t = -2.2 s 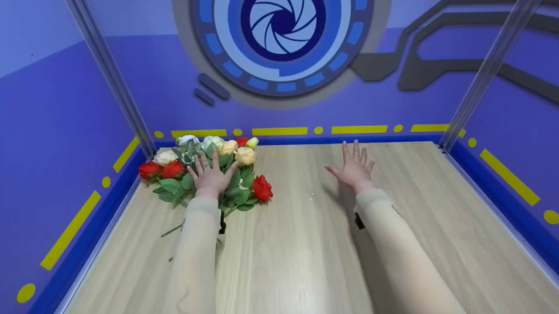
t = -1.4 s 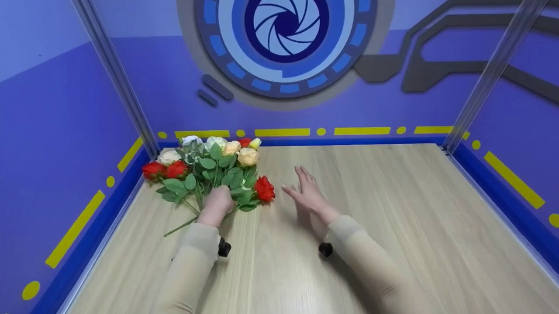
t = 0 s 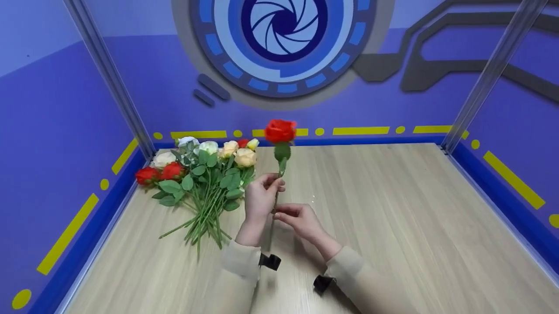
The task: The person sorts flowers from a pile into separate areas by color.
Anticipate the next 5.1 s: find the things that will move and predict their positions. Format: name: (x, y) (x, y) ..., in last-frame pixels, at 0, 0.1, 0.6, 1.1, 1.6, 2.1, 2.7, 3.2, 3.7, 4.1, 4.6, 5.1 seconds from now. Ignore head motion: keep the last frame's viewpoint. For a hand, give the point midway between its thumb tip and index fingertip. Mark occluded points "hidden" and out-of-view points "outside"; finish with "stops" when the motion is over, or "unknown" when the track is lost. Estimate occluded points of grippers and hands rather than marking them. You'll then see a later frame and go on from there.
red rose with short leaves: (281, 170) (276, 168) (289, 156) (347, 141) (396, 148) (426, 159) (430, 169) stops
greenish-white rose: (207, 165) (207, 165) (207, 165) (207, 165) (207, 165) (207, 165) (206, 165) (204, 161) (216, 149) (250, 152) (280, 159) (283, 159)
left hand: (285, 181) (282, 180) (256, 180) (214, 192) (213, 201) (209, 200) (212, 202) (214, 191) (238, 182) (266, 186) (291, 196) (296, 197)
right hand: (277, 214) (277, 215) (300, 200) (350, 183) (396, 188) (434, 199) (445, 204) (445, 192) (393, 175) (328, 193) (293, 217) (294, 221)

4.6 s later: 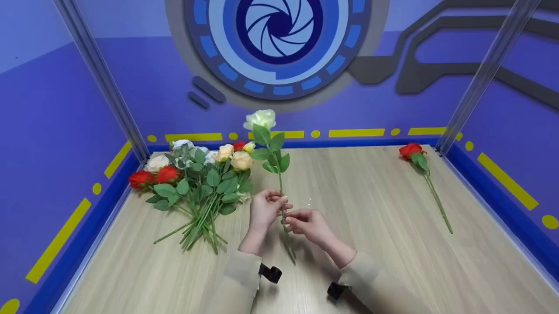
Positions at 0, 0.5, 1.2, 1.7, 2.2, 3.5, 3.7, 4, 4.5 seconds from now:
greenish-white rose: (277, 163) (280, 163) (297, 153) (337, 148) (375, 161) (388, 170) stops
peach rose with bud: (218, 170) (218, 170) (218, 170) (218, 170) (218, 170) (214, 171) (212, 165) (210, 156) (223, 146)
left hand: (288, 199) (293, 200) (272, 190) (228, 191) (211, 210) (209, 203) (208, 199) (207, 191) (230, 182)
right hand: (289, 220) (291, 225) (307, 209) (343, 197) (379, 203) (401, 206) (401, 205) (403, 201) (377, 186)

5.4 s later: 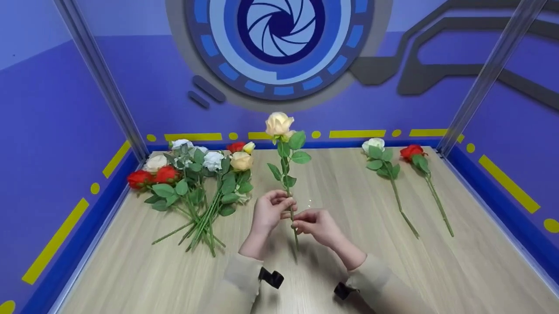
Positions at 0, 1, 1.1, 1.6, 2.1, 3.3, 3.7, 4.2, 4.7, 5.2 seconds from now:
peach rose with bud: (286, 164) (315, 157) (321, 157) (344, 168) (349, 176) stops
leafy red rose: (226, 166) (226, 166) (226, 166) (226, 166) (226, 166) (214, 163) (224, 152) (251, 151) (277, 159) (282, 150)
left hand: (295, 201) (234, 195) (223, 197) (212, 209) (212, 210) (210, 197) (226, 190) (263, 192) (294, 202) (288, 197)
right hand: (296, 224) (325, 207) (331, 204) (354, 205) (361, 211) (362, 212) (357, 199) (319, 211) (294, 227) (303, 220)

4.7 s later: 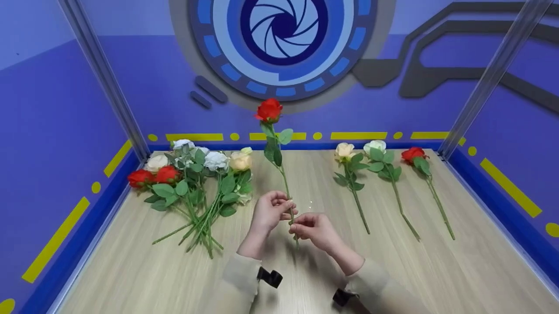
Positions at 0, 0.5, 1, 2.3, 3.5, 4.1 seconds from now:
leafy red rose: (279, 159) (284, 151) (352, 129) (414, 173) (414, 177) (413, 180)
white multi-bloom flower sprig: (216, 170) (216, 170) (216, 170) (216, 170) (217, 163) (217, 157)
left hand: (294, 204) (289, 198) (234, 189) (215, 212) (217, 199) (217, 195)
right hand: (295, 229) (303, 221) (357, 193) (432, 218) (432, 222) (435, 215)

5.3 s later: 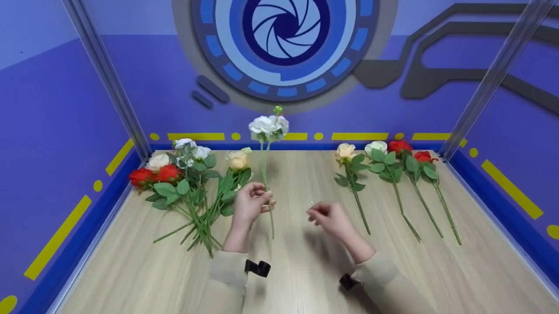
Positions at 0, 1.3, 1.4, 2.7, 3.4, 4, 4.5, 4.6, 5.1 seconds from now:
white multi-bloom flower sprig: (266, 147) (295, 174) stops
large peach rose: (228, 181) (228, 181) (228, 181) (234, 168) (258, 158) (287, 171) (312, 163) (324, 160) (359, 167)
left hand: (272, 194) (218, 206) (218, 210) (228, 195) (270, 191) (297, 201) (250, 197) (236, 198) (214, 213)
right hand: (311, 215) (313, 227) (313, 227) (313, 228) (297, 225) (299, 225) (326, 211) (336, 208) (368, 209)

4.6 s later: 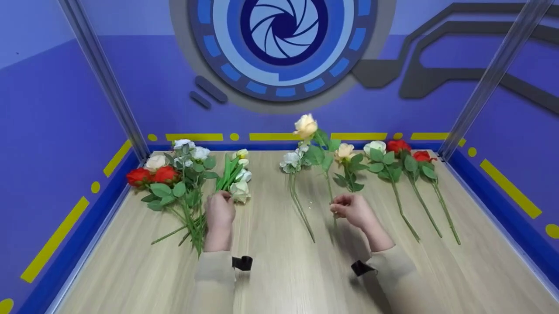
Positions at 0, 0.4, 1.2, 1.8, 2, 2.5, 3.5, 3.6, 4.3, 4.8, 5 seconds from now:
large peach rose: (323, 160) (358, 167) (364, 180) stops
white tulip: (224, 182) (224, 182) (224, 182) (217, 185) (216, 184) (212, 168) (286, 174) (286, 173) (277, 179) (270, 186) (271, 189)
left hand: (235, 199) (213, 214) (204, 216) (205, 216) (204, 211) (215, 194) (294, 203) (296, 203) (258, 196) (211, 215) (210, 218)
right hand: (335, 209) (367, 209) (371, 222) (372, 220) (371, 217) (363, 206) (294, 223) (294, 222) (283, 219) (277, 220) (277, 220)

